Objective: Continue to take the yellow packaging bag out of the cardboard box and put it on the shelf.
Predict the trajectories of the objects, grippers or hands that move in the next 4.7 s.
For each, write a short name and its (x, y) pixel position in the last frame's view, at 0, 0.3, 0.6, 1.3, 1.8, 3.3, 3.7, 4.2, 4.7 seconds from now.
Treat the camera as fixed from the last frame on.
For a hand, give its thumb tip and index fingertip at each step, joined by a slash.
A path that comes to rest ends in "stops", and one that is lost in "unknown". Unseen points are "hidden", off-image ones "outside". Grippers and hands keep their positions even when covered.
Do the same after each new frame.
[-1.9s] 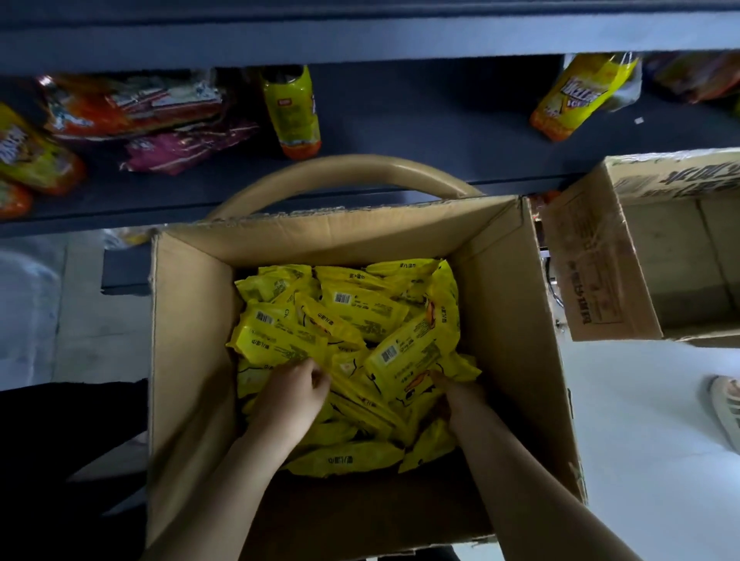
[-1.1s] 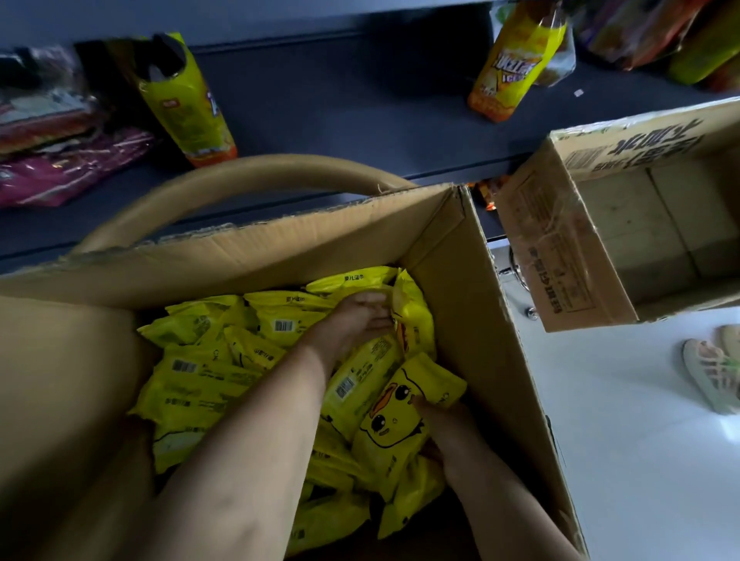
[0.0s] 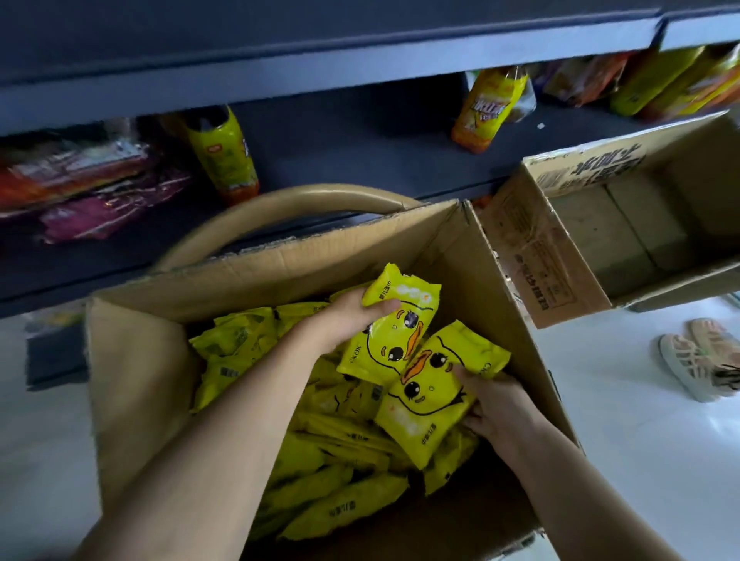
yellow duck wipes pack: (439, 387) (447, 384) (440, 346) hidden hidden hidden hidden hidden hidden
yellow duck wipes pack: (391, 327) (345, 379) (246, 398) hidden hidden hidden hidden hidden hidden
left hand: (401, 299)/(401, 295) (359, 370)/(358, 343) (263, 380)/(268, 339) unknown
right hand: (449, 366)/(451, 361) (469, 358)/(457, 357) (451, 311)/(458, 320) unknown

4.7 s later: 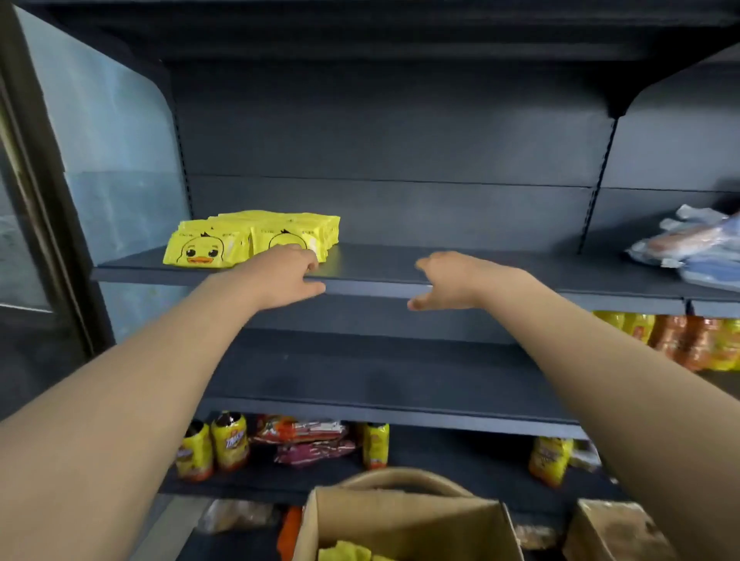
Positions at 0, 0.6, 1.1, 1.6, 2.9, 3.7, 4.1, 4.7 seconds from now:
left hand: (324, 280)/(316, 263) (363, 520)/(345, 488) outside outside outside outside outside outside
right hand: (406, 301)/(420, 272) (444, 546)/(456, 507) outside outside outside outside outside outside

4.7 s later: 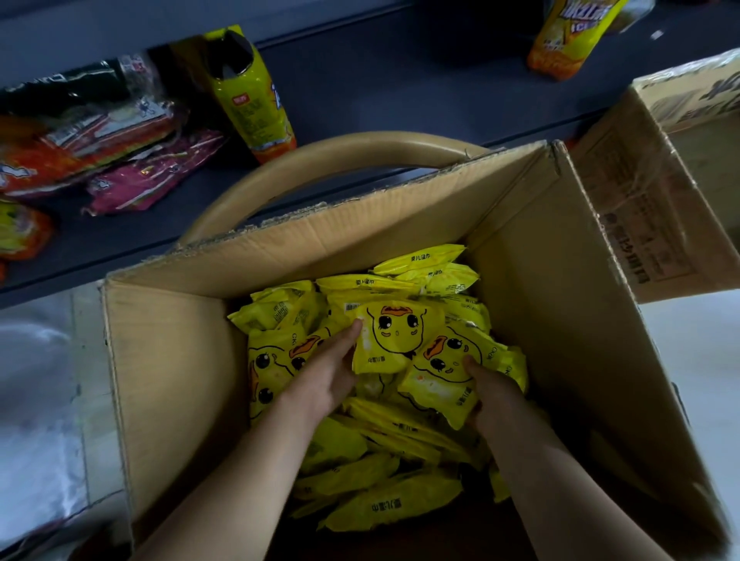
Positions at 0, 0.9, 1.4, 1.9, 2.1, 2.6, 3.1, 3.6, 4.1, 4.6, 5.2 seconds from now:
yellow duck wipes pack: (449, 368) (466, 362) (500, 362) hidden hidden hidden hidden hidden hidden hidden hidden
yellow duck wipes pack: (397, 333) (372, 341) (215, 445) hidden hidden hidden hidden hidden hidden hidden hidden
left hand: (368, 319)/(374, 323) (361, 333)/(355, 332) (184, 400)/(156, 389) unknown
right hand: (459, 354)/(464, 362) (492, 343)/(487, 362) (510, 332)/(523, 344) unknown

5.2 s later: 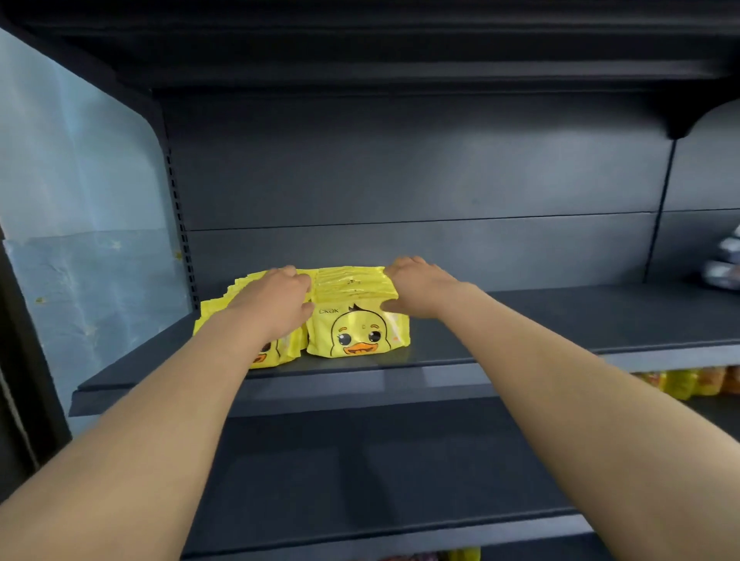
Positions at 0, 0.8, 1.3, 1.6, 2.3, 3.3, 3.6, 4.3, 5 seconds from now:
left hand: (315, 297)/(307, 284) outside/(599, 555) outside outside outside outside outside outside outside
right hand: (380, 304)/(389, 279) outside outside outside outside outside outside outside outside

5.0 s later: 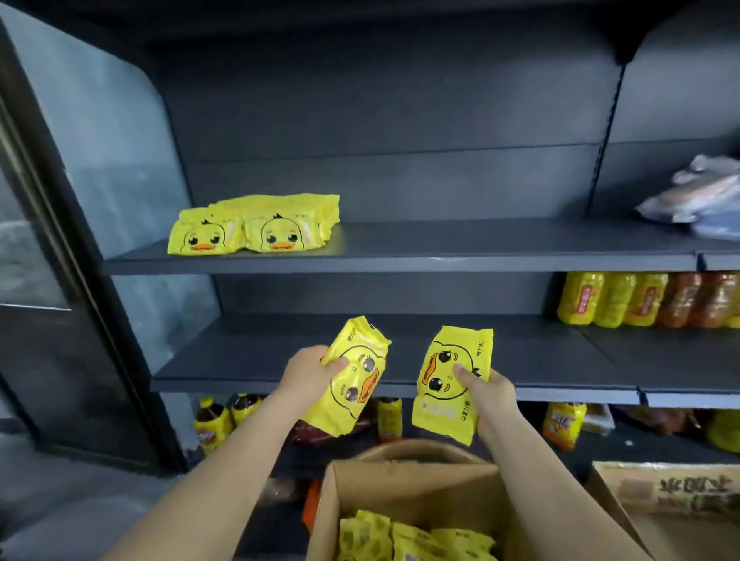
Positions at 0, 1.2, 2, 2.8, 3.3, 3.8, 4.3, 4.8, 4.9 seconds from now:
yellow duck wipes pack: (350, 376) (366, 196) (364, 213) hidden hidden hidden hidden hidden hidden
yellow duck wipes pack: (453, 382) (401, 198) (394, 206) (362, 209) stops
left hand: (344, 356)/(337, 369) (371, 186)/(364, 184) (364, 203)/(364, 193) (318, 176)/(314, 180) (321, 174)/(318, 179) (316, 161)/(315, 160) (310, 201)/(305, 196) (338, 370)/(331, 340) (337, 414)/(330, 384)
right hand: (454, 366)/(456, 370) (398, 184)/(407, 186) (387, 194)/(398, 196) (358, 206)/(359, 192) (359, 201)/(365, 188) (367, 191)/(381, 175) (391, 212)/(407, 188) (419, 350)/(440, 315) (428, 398)/(447, 357)

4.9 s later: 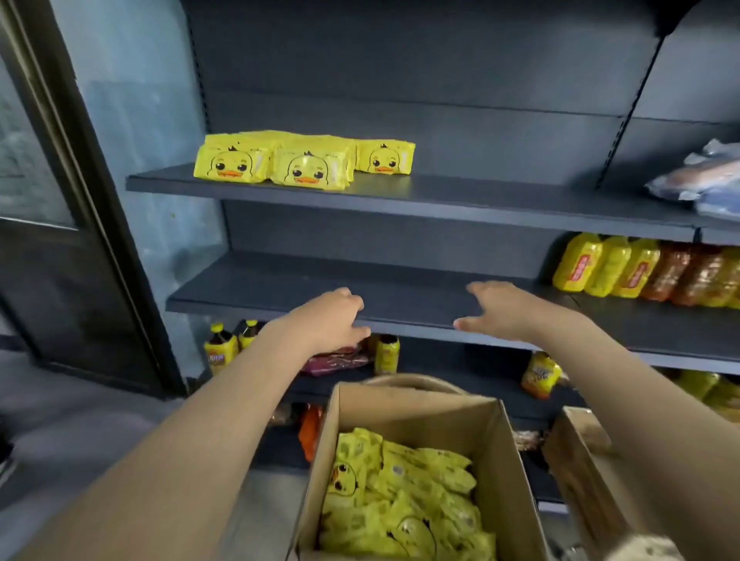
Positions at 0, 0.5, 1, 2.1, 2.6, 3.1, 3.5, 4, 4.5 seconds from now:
yellow duck wipes pack: hidden hidden hidden (410, 551) (416, 515) (392, 433) (348, 365) (338, 241) (366, 169)
yellow duck wipes pack: (414, 536) (414, 536) (414, 536) (470, 535) (466, 510) (469, 445) (449, 384) (447, 257) (453, 189)
left hand: (371, 325)/(362, 303) (382, 462)/(372, 445) (377, 513)/(366, 507) (415, 536)/(411, 522) (412, 507)/(406, 501) (397, 423)/(384, 427) (356, 349)/(345, 351) (349, 223)/(337, 227) (376, 151)/(363, 154)
right hand: (451, 319)/(468, 290) (454, 487)/(463, 470) (425, 550)/(425, 535) (467, 520)/(477, 522) (461, 489)/(469, 488) (461, 426)/(465, 432) (440, 360)/(443, 361) (435, 233)/(443, 240) (444, 165)/(450, 173)

